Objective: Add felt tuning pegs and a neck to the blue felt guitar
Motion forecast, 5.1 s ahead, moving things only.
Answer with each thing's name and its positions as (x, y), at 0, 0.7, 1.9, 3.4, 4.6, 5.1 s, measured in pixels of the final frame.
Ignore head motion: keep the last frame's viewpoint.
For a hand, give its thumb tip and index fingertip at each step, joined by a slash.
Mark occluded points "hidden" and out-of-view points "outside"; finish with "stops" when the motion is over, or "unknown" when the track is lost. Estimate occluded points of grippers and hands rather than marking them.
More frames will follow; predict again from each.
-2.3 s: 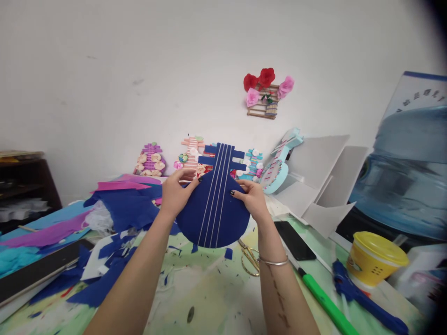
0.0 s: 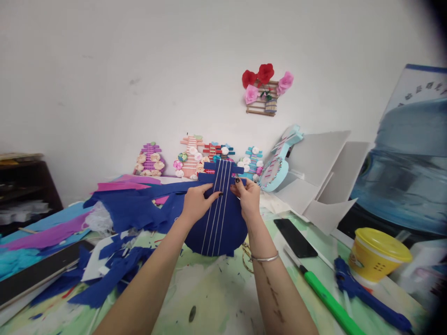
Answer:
blue felt guitar with white strings: (217, 213) (213, 213) (206, 214) (191, 194) (201, 199) (202, 195)
left hand: (220, 192)/(216, 187) (207, 178)/(204, 175) (193, 225)/(189, 217) (179, 213)/(174, 206) (189, 216)/(184, 207) (190, 215)/(184, 206)
right hand: (235, 176)/(235, 179) (228, 179)/(230, 181) (249, 212)/(248, 207) unknown

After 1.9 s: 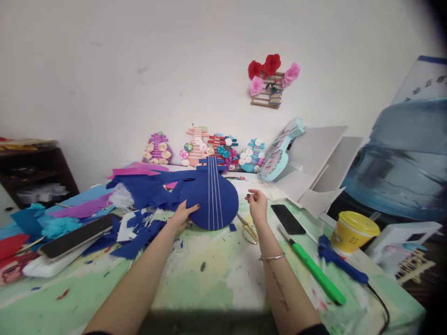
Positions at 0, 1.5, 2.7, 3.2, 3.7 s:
blue felt guitar with white strings: (212, 196) (200, 179) (209, 183) (210, 180) (203, 180)
left hand: (202, 205)/(198, 199) (191, 195)/(186, 188) (199, 197)/(194, 190) (200, 196)/(195, 189) (194, 196)/(189, 191)

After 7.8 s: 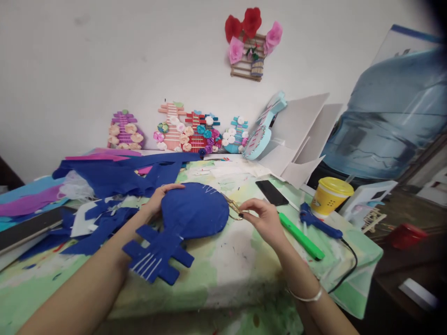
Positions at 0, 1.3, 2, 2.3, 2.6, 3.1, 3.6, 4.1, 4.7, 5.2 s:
blue hot glue gun: (315, 221) (314, 220) (243, 227) (242, 230) (242, 231) (237, 231) (239, 231) (238, 234) (252, 231) (324, 234)
left hand: (182, 195)/(183, 186) (187, 198)/(185, 189) (187, 193)/(181, 179) (186, 194)/(182, 179) (186, 194)/(182, 179) (186, 194)/(182, 179) (186, 194)/(183, 180) (186, 194)/(183, 179) (187, 194)/(183, 178) (204, 194)/(198, 163)
right hand: (242, 213)/(242, 211) (319, 226)/(319, 224) (250, 245)/(248, 250) (250, 245)/(249, 252) (249, 246)/(249, 253) (247, 247)/(249, 257) (249, 248)/(257, 259) (248, 252)/(256, 261) (261, 249)/(259, 250) (328, 254)/(324, 248)

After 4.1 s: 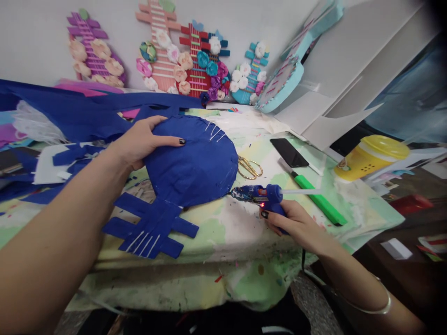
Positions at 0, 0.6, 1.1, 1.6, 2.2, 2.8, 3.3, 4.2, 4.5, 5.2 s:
blue felt guitar with white strings: (183, 172) (184, 173) (193, 168) (209, 174) (172, 184) (167, 213) (161, 201) (178, 145) (182, 135) (207, 115)
blue hot glue gun: (263, 197) (294, 194) outside (428, 221) (403, 224) (427, 235) (414, 232) hidden hidden hidden
left hand: (187, 142)/(182, 123) (187, 142)/(180, 120) (215, 138)/(204, 88) (243, 151)/(241, 93) (194, 143)/(179, 102) (192, 195)/(162, 112) (193, 160)/(164, 98) unknown
right hand: (264, 215)/(273, 224) (283, 214)/(276, 213) (377, 227)/(368, 219) unknown

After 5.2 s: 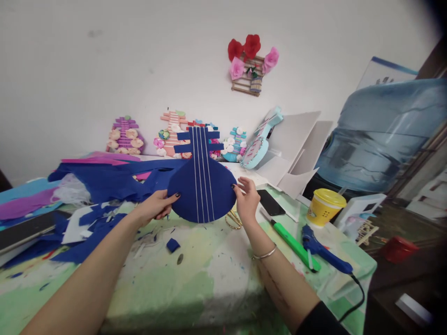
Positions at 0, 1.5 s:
right hand: (236, 184)/(239, 178) (239, 170)/(242, 162)

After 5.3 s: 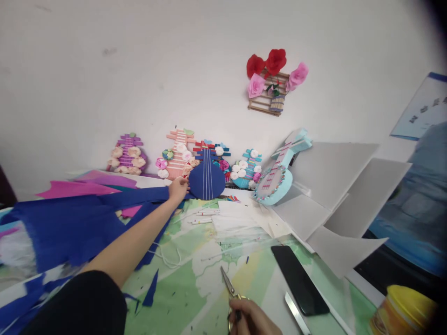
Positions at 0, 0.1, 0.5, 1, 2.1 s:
gold scissors: hidden (232, 303) outside (239, 318) (239, 318)
left hand: (192, 180)/(192, 180) (207, 197)/(208, 195) (240, 322)/(249, 326) outside outside

